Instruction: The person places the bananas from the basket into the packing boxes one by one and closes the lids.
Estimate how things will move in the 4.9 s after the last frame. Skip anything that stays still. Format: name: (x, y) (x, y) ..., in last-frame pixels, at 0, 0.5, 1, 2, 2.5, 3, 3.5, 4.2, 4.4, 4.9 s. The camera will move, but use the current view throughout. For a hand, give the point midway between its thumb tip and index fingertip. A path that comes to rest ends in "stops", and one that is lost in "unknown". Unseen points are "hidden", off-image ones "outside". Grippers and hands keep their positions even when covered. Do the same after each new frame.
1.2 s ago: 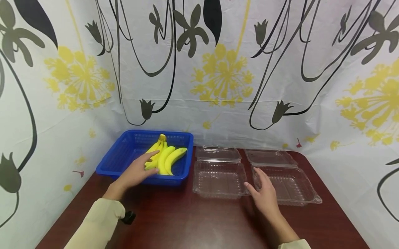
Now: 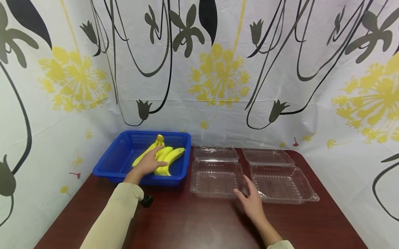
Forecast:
bunch of two yellow bananas: (166, 158) (166, 158) (166, 158) (165, 147) (175, 143) (191, 143) (203, 152) (213, 160) (214, 164) (215, 168)
left hand: (169, 154) (169, 155) (167, 156) (164, 143) (174, 138) (189, 138) (202, 149) (211, 157) (213, 159) (215, 164)

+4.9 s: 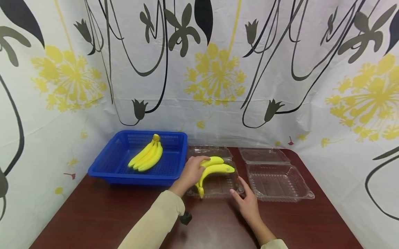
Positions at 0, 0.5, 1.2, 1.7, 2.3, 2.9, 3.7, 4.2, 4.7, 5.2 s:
left hand: (211, 163) (210, 162) (210, 158) (211, 162) (211, 163) (210, 163) (212, 163) (211, 163) (207, 167) (196, 174)

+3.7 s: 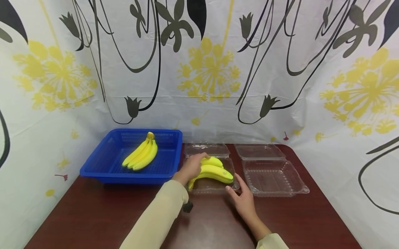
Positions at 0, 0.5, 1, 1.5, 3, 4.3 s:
left hand: (208, 161) (207, 160) (203, 165) (192, 172) (190, 177) (190, 179)
right hand: (234, 180) (234, 180) (234, 180) (236, 177) (239, 148) (242, 150)

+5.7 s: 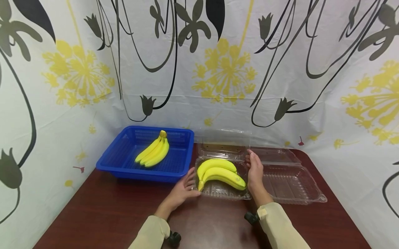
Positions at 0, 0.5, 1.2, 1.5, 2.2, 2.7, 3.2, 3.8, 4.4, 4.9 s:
bunch of two yellow bananas: (219, 172) (219, 172) (219, 172) (219, 172) (219, 172) (219, 172) (220, 167) (220, 166) (219, 160) (218, 155)
clear plastic clamshell box: (222, 172) (222, 171) (222, 174) (222, 173) (220, 172) (222, 172) (222, 171) (222, 170) (221, 164) (219, 160)
left hand: (200, 180) (200, 179) (200, 179) (200, 178) (202, 177) (202, 175) (203, 174) (203, 173) (201, 168) (200, 166)
right hand: (254, 152) (257, 152) (255, 166) (255, 172) (251, 179) (251, 181) (252, 180) (252, 178) (250, 170) (250, 167)

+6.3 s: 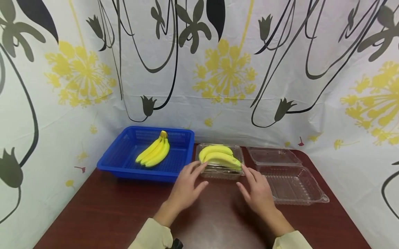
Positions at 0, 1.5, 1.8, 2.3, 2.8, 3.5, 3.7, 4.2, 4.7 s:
left hand: (211, 172) (168, 156) (163, 155) (158, 156) (161, 158) (157, 160) (157, 159) (154, 157) (154, 154)
right hand: (244, 174) (289, 179) (299, 179) (316, 179) (321, 184) (314, 186) stops

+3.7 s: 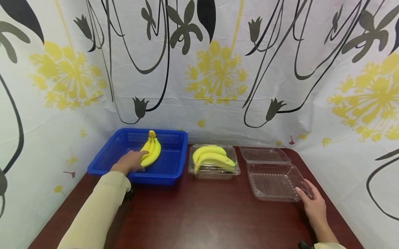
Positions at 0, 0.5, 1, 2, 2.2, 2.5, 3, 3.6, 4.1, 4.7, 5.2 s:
bunch of three yellow bananas: (151, 150) (150, 148) (151, 147) (155, 142) (161, 139) (172, 138) (190, 142) (212, 147) (232, 157) (251, 170) (258, 174)
clear plastic clamshell box: (273, 176) (273, 177) (272, 176) (271, 176) (270, 176) (268, 176) (265, 177) (261, 176) (259, 177) (262, 181) (262, 182)
left hand: (150, 161) (147, 159) (147, 156) (149, 143) (153, 141) (162, 141) (179, 145) (199, 151) (219, 160) (237, 170) (246, 172)
right hand: (305, 183) (304, 185) (303, 185) (303, 185) (303, 185) (300, 186) (297, 186) (294, 188) stops

